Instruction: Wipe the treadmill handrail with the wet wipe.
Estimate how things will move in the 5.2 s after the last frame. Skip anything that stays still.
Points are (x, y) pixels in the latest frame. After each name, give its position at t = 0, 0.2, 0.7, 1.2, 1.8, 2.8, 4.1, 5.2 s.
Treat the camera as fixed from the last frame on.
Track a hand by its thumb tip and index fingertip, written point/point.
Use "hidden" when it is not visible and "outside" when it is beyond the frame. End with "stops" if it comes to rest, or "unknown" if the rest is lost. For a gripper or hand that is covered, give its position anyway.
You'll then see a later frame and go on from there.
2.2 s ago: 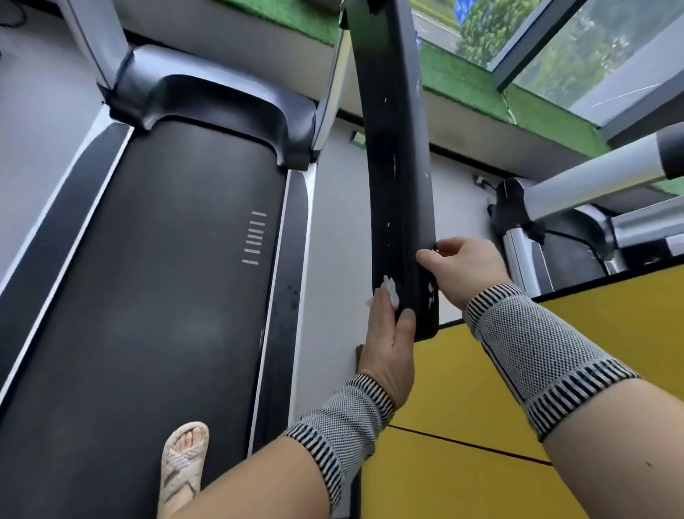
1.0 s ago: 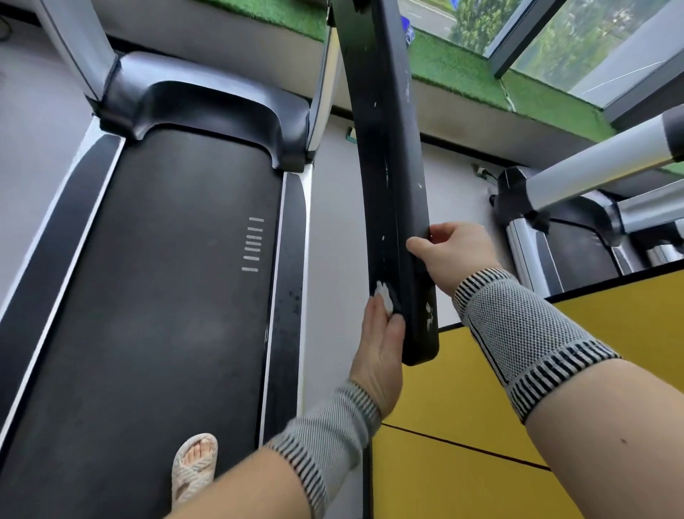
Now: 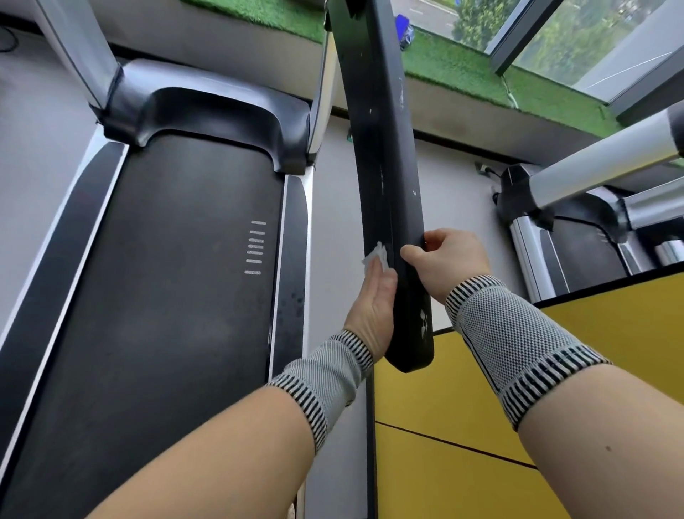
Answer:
white wet wipe: (376, 257) (375, 280) (376, 254) (372, 237) (371, 241) (385, 248) (368, 192) (378, 167)
left hand: (392, 257)/(394, 253) (395, 278)/(403, 275) (394, 253)/(401, 264) (393, 237)/(398, 244) (398, 243)/(394, 227) (415, 281)/(392, 246) (389, 190)/(380, 185) (399, 171)/(377, 165)
right hand: (405, 241)/(412, 240) (404, 242)/(408, 247) (403, 243)/(410, 244) (402, 245)/(406, 242) (408, 223)/(410, 233) (394, 204)/(413, 209) (392, 180)/(409, 176) (392, 179)/(405, 176)

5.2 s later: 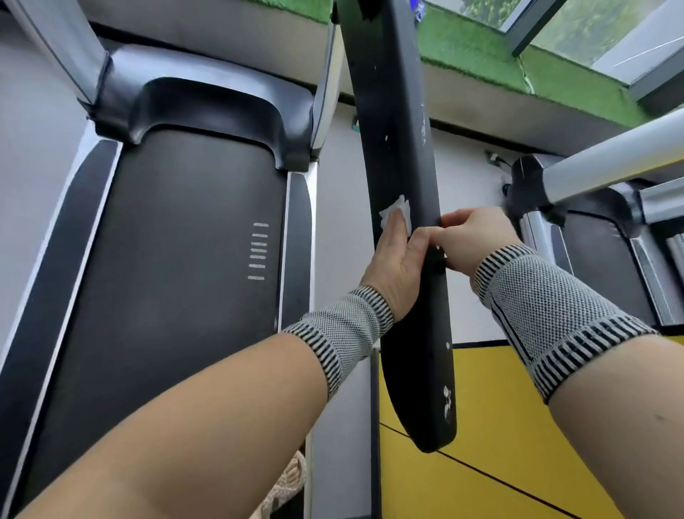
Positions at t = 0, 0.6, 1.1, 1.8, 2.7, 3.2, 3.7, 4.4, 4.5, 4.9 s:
white wet wipe: (397, 213) (382, 238) (379, 220) (394, 222) (380, 183) (372, 185) (381, 196) (391, 156) (390, 179) (383, 183)
left hand: (421, 225)/(394, 205) (400, 245)/(392, 230) (377, 230)/(381, 213) (405, 242)/(397, 219) (399, 178)/(392, 183) (388, 180)/(385, 189) (403, 204)/(394, 196) (408, 171)/(395, 158) (406, 198)/(395, 181) (399, 190)/(389, 181)
right hand: (412, 227)/(426, 222) (413, 193)/(435, 212) (403, 185)/(424, 186) (406, 184)/(425, 184) (403, 157)/(423, 179) (407, 160)/(422, 176) (409, 158)/(425, 166) stops

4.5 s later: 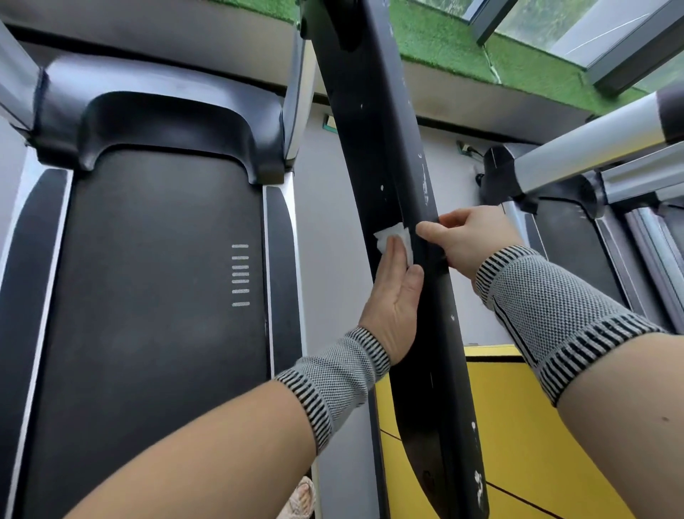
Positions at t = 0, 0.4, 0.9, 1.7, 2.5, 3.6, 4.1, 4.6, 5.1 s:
white wet wipe: (393, 240) (384, 242) (370, 221) (380, 203) (374, 170) (380, 202) (362, 191) (360, 162) (363, 127)
left hand: (415, 266)/(396, 237) (406, 256)/(389, 235) (391, 215)/(384, 223) (407, 202)/(388, 204) (396, 176)/(374, 165) (407, 227)/(382, 202) (380, 203)/(365, 191) (384, 171)/(365, 160) (387, 138)/(367, 130)
right hand: (413, 221)/(426, 222) (411, 222)/(424, 225) (409, 187)/(433, 213) (397, 179)/(417, 176) (399, 176)/(414, 168) (399, 125)/(413, 142) (385, 104)/(405, 118) (387, 104)/(405, 114) (385, 103)/(402, 113)

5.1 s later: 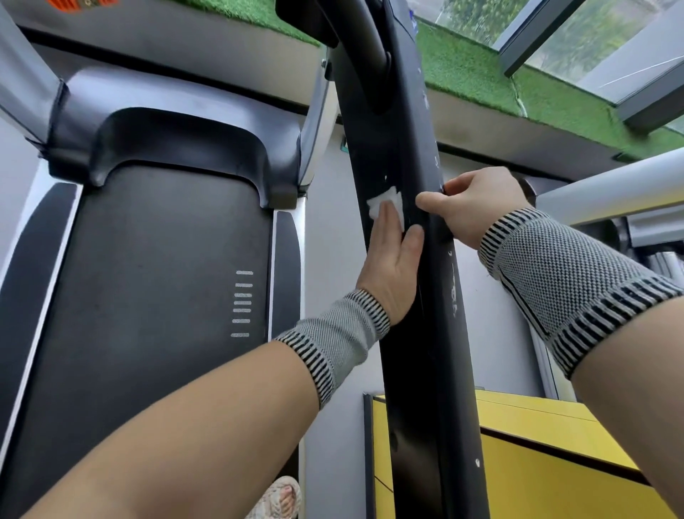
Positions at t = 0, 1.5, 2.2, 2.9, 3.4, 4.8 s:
white wet wipe: (386, 205) (367, 205) (379, 114) (363, 209) (370, 199) (394, 145)
left hand: (413, 227)/(389, 203) (389, 214)/(373, 197) (398, 123)/(381, 113) (378, 217)/(367, 201) (396, 209)/(376, 197) (400, 138)/(396, 159)
right hand: (414, 189)/(432, 198) (407, 179)/(423, 188) (410, 138)/(422, 146) (405, 143)/(422, 152) (416, 118)/(434, 143) (450, 133)/(447, 126)

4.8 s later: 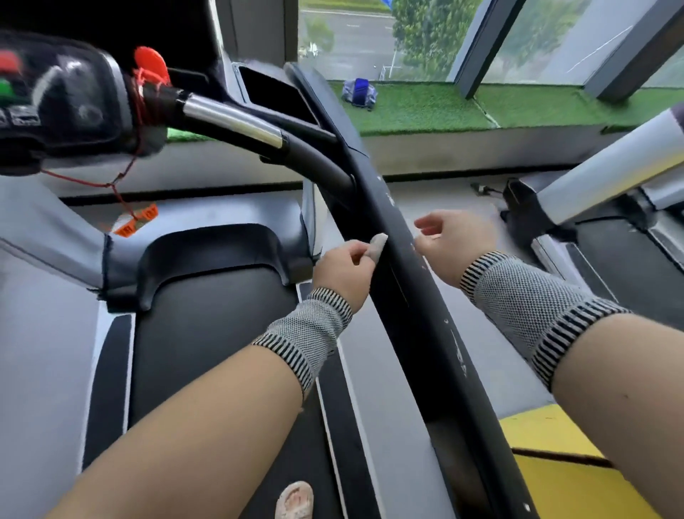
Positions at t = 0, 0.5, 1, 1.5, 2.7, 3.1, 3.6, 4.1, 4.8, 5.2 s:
white wet wipe: (375, 248) (443, 267) (428, 202) (375, 174) (367, 178) (367, 177) (360, 160) (374, 173) (363, 175) (360, 167)
left hand: (377, 244)/(380, 258) (420, 269)/(437, 264) (364, 172)/(369, 166) (349, 173)/(352, 173) (346, 173)/(341, 172) (347, 173)/(342, 169) (350, 175)/(350, 169) stops
right hand: (414, 233)/(411, 222) (441, 265)/(438, 263) (439, 197)/(430, 195) (385, 181)/(378, 180) (379, 178)/(370, 180) (378, 178)/(368, 179) (372, 161)/(361, 163) (384, 176)/(376, 176) (372, 172)/(364, 176) (369, 162)/(361, 167)

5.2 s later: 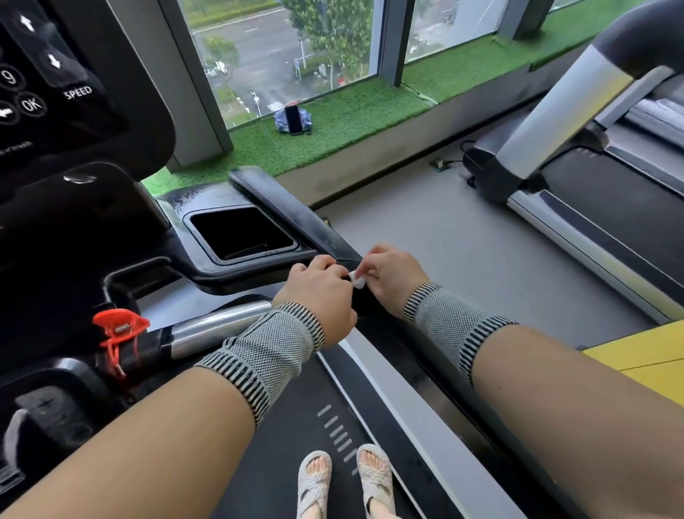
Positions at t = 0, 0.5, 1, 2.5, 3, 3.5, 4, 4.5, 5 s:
white wet wipe: (357, 279) (366, 292) (395, 315) (411, 317) (403, 312) (399, 306) (485, 369) outside outside
left hand: (354, 302)/(351, 282) (353, 299)/(352, 283) (357, 306)/(363, 283) (357, 312)/(374, 284) (359, 314)/(379, 288) (364, 323)/(388, 294) (420, 343)/(444, 313) outside/(651, 515) outside
right hand: (365, 272)/(357, 277) (377, 288)/(369, 292) (404, 313)/(396, 319) (417, 315)/(406, 315) (406, 309)/(399, 310) (405, 302)/(397, 301) (484, 345)/(483, 353) outside outside

